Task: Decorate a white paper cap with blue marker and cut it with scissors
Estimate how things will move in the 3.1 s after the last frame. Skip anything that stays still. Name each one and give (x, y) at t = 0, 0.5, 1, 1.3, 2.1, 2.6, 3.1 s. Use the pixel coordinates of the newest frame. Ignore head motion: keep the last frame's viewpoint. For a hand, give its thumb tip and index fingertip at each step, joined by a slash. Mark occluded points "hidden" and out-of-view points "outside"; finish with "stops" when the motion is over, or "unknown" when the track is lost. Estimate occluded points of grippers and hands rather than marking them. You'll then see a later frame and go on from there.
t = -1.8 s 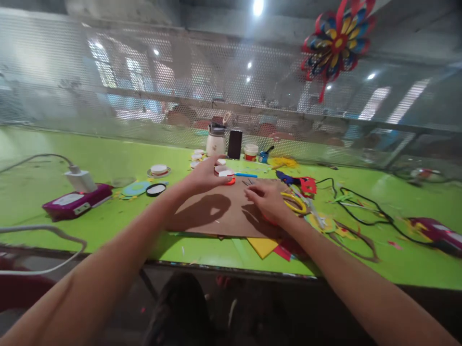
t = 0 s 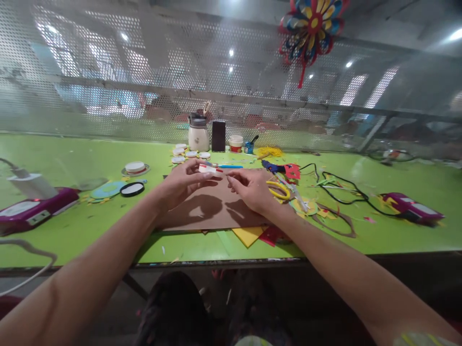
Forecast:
white paper cap: (209, 171) (214, 176) (215, 179) (213, 176) (220, 175) (219, 175) (216, 176)
left hand: (216, 174)/(213, 169) (219, 179)/(221, 178) (218, 181)/(224, 181) (216, 179)/(222, 175) stops
right hand: (226, 178)/(224, 177) (221, 182)/(218, 181) (232, 170)/(229, 172) (225, 180)/(221, 179) stops

